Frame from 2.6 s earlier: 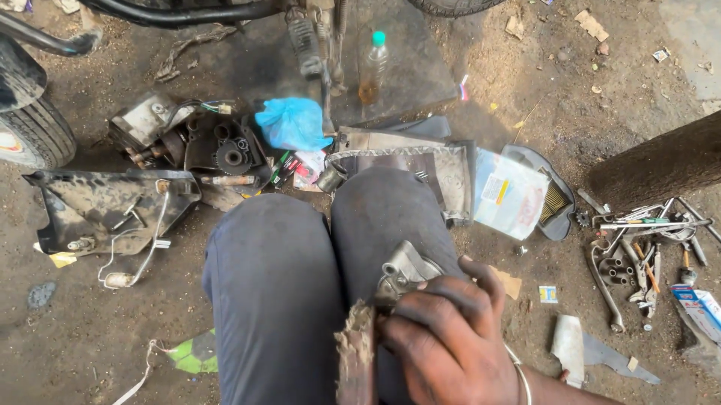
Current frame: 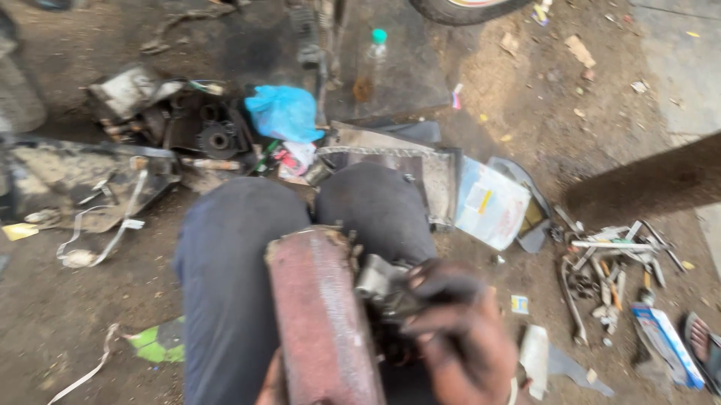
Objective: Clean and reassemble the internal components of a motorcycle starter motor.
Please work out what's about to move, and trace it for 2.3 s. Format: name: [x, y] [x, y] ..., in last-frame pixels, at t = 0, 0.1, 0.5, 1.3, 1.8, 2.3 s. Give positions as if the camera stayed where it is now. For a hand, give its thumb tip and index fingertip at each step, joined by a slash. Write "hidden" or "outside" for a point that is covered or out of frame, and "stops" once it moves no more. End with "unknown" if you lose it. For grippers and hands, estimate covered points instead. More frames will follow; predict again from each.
metal starter motor end cover with brushes: [389, 298] [401, 306] [414, 286] [386, 269] [392, 253] [387, 261]
right hand: [419, 329]/[414, 323] [429, 321]/[420, 295] [465, 252]/[423, 237] [415, 232]/[417, 218] [450, 312]/[415, 272] [434, 299]/[412, 277]

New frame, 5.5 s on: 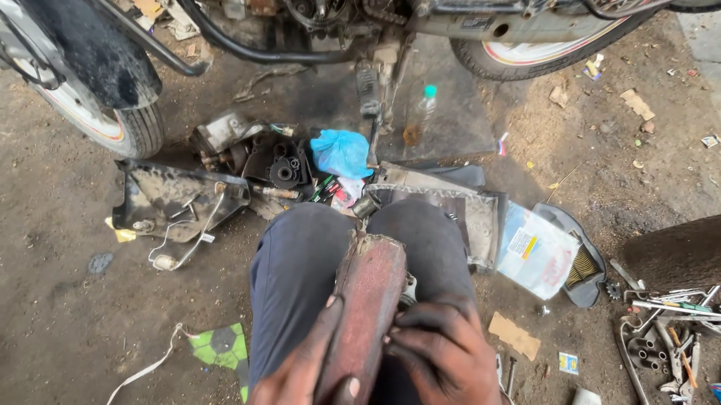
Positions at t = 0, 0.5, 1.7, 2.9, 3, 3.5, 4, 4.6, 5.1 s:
reddish sandpaper-wrapped block: [363, 315] [375, 299] [379, 300] [363, 311] [363, 312] [346, 317] [352, 310] [352, 315] [355, 307]
metal starter motor end cover with brushes: [407, 292] [401, 295] [404, 302] [397, 314] [400, 304] [396, 318] [400, 303] [399, 311] [395, 307]
left hand: [347, 366]/[323, 304] [360, 379]/[351, 303] [359, 370]/[353, 317] [349, 381]/[329, 331] [346, 378]/[329, 334] [346, 379]/[325, 330] [339, 380]/[309, 326] [344, 377]/[307, 323] [349, 376]/[313, 320]
right hand: [389, 347]/[398, 333] [401, 344]/[399, 332] [384, 361]/[394, 345] [387, 374]/[392, 353] [391, 359]/[393, 339] [386, 384]/[387, 367] [389, 358]/[390, 344] [385, 375]/[387, 362] [390, 366]/[387, 350]

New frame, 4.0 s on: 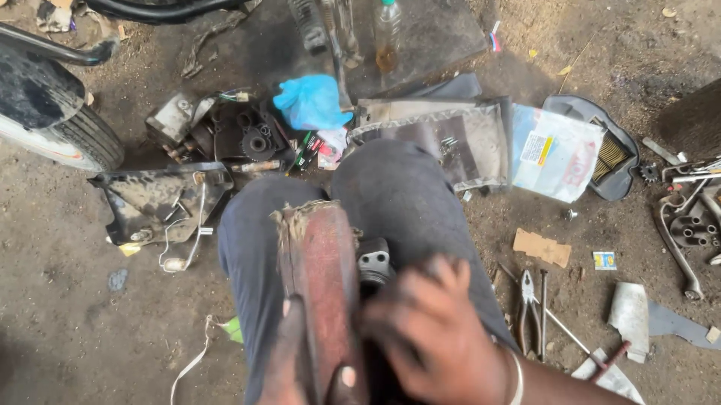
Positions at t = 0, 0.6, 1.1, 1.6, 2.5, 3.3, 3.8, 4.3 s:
reddish sandpaper-wrapped block: [322, 290] [325, 295] [326, 285] [324, 282] [331, 286] hidden hidden [223, 336]
metal starter motor end cover with brushes: [374, 270] [374, 279] [372, 274] [373, 282] [378, 276] [356, 284] stops
right hand: [374, 332]/[366, 322] [373, 351]/[367, 342] [379, 337]/[368, 325] [377, 354]/[367, 346] [379, 333]/[370, 326] [397, 322]/[392, 308] [367, 333]/[369, 293] [393, 337]/[393, 316]

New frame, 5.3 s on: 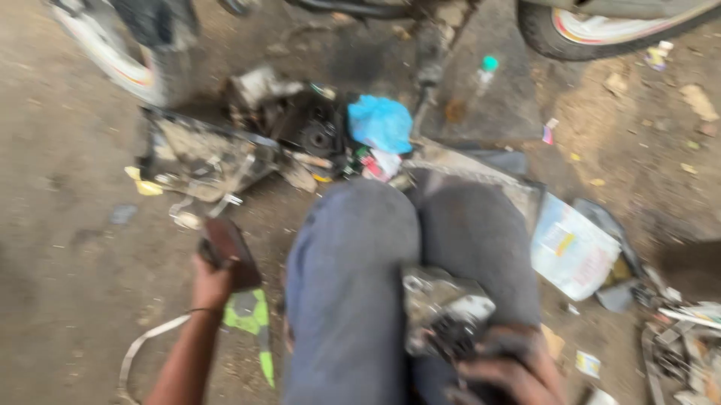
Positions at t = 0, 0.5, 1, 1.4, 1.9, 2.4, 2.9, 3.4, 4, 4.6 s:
reddish sandpaper-wrapped block: [232, 253] [227, 259] [221, 271] stops
metal starter motor end cover with brushes: [444, 315] [443, 319] [443, 323] [443, 327] [420, 339] [415, 338] [416, 335] [441, 351] [440, 349] [438, 361]
left hand: [235, 261]/[210, 249] [230, 263]/[213, 260] [384, 312]/[407, 254] [416, 367]/[455, 270] [391, 378]/[442, 294] [401, 377]/[437, 292] [400, 366]/[438, 292] [421, 351]/[443, 299] [416, 350]/[441, 300] [422, 355]/[451, 303]

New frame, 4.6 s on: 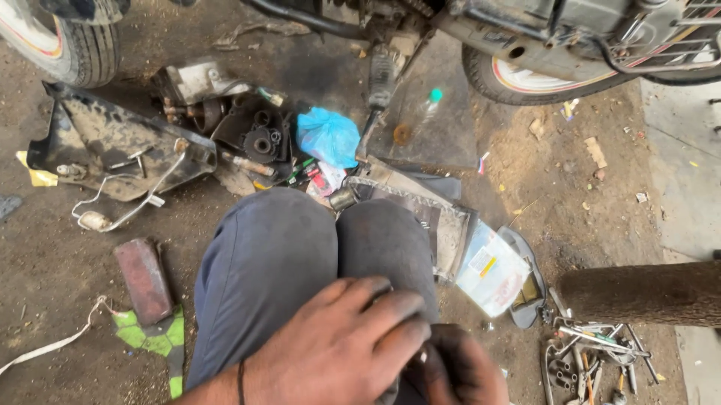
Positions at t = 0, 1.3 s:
metal starter motor end cover with brushes: [400, 377] [398, 360]
left hand: [390, 374]/[423, 318] [379, 388]/[413, 315]
right hand: [429, 350]/[427, 338] [426, 366]/[417, 341]

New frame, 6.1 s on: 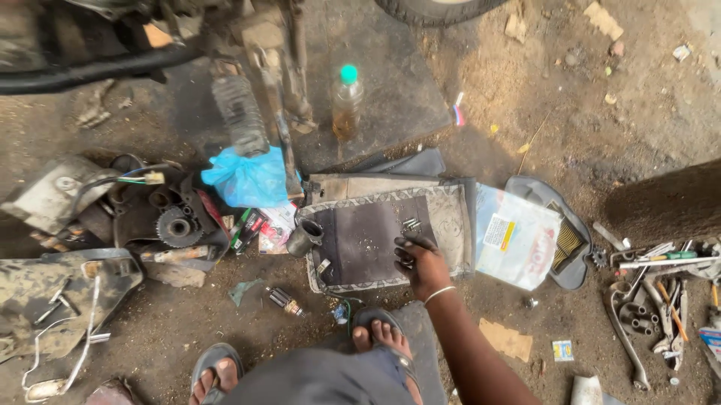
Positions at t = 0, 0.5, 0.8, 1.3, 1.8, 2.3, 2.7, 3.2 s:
small metal brush spring: hidden [389, 236] [422, 291] hidden hidden hidden hidden hidden
right hand: [409, 247]/[407, 239] [401, 235]/[397, 224] [442, 304]/[433, 288] outside outside outside outside outside

